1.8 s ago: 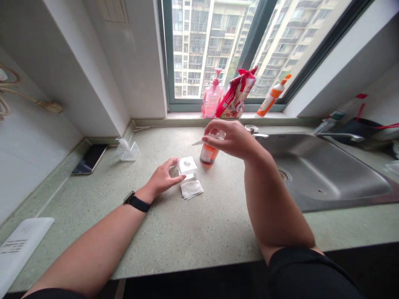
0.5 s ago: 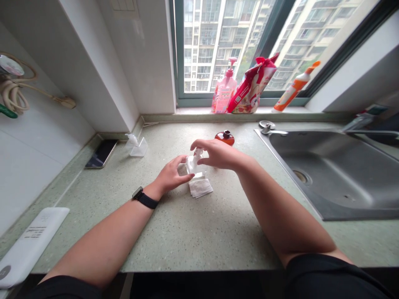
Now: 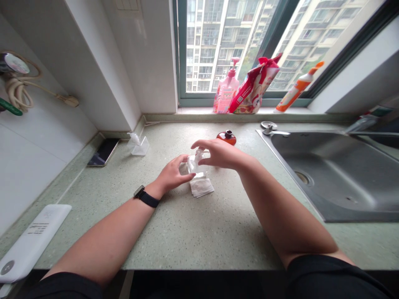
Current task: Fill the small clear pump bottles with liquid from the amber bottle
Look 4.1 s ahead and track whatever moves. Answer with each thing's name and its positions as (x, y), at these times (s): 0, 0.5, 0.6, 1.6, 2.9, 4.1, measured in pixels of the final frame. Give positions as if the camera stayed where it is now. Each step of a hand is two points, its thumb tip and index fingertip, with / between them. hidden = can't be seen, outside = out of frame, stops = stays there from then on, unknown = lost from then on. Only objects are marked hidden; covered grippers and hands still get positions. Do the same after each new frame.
small clear square bottle: (196, 165) (196, 166) (196, 166) (196, 165) (196, 166) (262, 123)
white pump head: (199, 154) (199, 154) (199, 154) (199, 154) (198, 154) (279, 98)
left hand: (196, 175)/(192, 158) (196, 175)/(192, 160) (196, 176)/(192, 158) (196, 175)/(191, 157) (195, 175)/(191, 158) (184, 159)/(184, 153)
right hand: (199, 163)/(191, 150) (204, 171)/(192, 136) (204, 169)/(194, 137) (205, 168)/(192, 138) (199, 164)/(187, 142) (265, 110)/(261, 92)

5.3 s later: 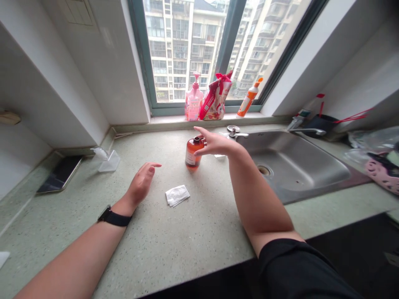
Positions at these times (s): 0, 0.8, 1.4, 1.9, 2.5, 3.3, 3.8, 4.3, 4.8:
small clear square bottle: (220, 154) (216, 143) (216, 143) (216, 143) (218, 147) stops
small clear square bottle: (109, 163) (109, 163) (109, 163) (109, 163) (109, 163) (109, 163) (110, 160) (155, 165) (166, 179)
white pump head: (100, 153) (100, 153) (100, 153) (100, 153) (100, 153) (100, 153) (101, 153) (156, 160) (176, 172)
left hand: (154, 167)/(161, 168) (155, 167)/(162, 167) (163, 172)/(163, 169) (163, 173)/(163, 170) (164, 175)/(164, 171) (110, 155)/(96, 148) (116, 162)/(98, 158) (161, 178)/(149, 161) (175, 191)/(167, 172)
right hand: (194, 155)/(192, 129) (192, 133)/(190, 126) (191, 141)/(194, 136) (203, 167)/(201, 164) (216, 149)/(225, 138) (214, 156)/(218, 138) (180, 189)/(172, 172) (168, 173)/(170, 157) (170, 177)/(174, 173)

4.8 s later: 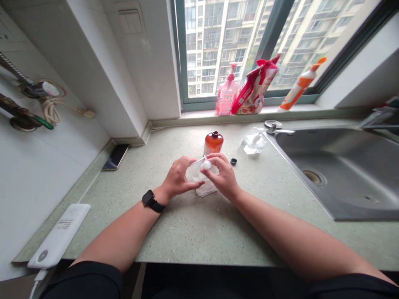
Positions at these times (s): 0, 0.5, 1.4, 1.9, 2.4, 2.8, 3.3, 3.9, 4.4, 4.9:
small clear square bottle: (196, 171) (195, 170) (194, 170) (195, 169) (194, 170) (194, 169) (194, 168) (192, 165) (189, 160) (189, 161)
white pump head: (206, 165) (205, 165) (205, 163) (205, 164) (205, 165) (205, 165) (205, 164) (210, 162) (221, 157) (250, 160)
left hand: (204, 183)/(198, 164) (200, 181)/(198, 162) (200, 179)/(197, 161) (202, 181)/(198, 161) (201, 180)/(198, 161) (201, 180)/(197, 160) (200, 179)/(196, 159) (193, 173)/(192, 156) (192, 169)/(186, 152) (192, 170)/(187, 153)
right hand: (200, 168)/(204, 166) (201, 170)/(200, 164) (202, 167)/(204, 161) (201, 169)/(203, 158) (200, 169)/(203, 161) (200, 170)/(201, 162) (200, 170)/(203, 162) (207, 165)/(206, 159) (220, 159)/(217, 156) (250, 165)/(249, 160)

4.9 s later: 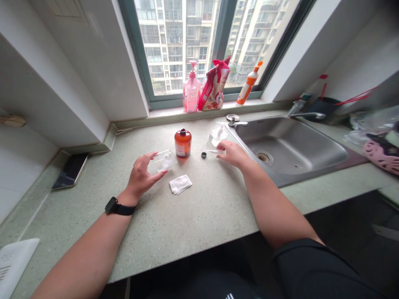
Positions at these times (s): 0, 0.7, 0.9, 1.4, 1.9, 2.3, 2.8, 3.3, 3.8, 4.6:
left hand: (166, 170)/(158, 154) (167, 171)/(160, 155) (167, 172)/(159, 155) (169, 174)/(160, 160) stops
right hand: (218, 157)/(217, 153) (217, 159)/(214, 151) (216, 158)/(214, 151) (214, 142)/(213, 142) (183, 145)/(193, 124) (180, 153)/(188, 135) (181, 152)/(186, 138) (187, 148)/(186, 135) (190, 149)/(183, 136) (191, 148)/(183, 136)

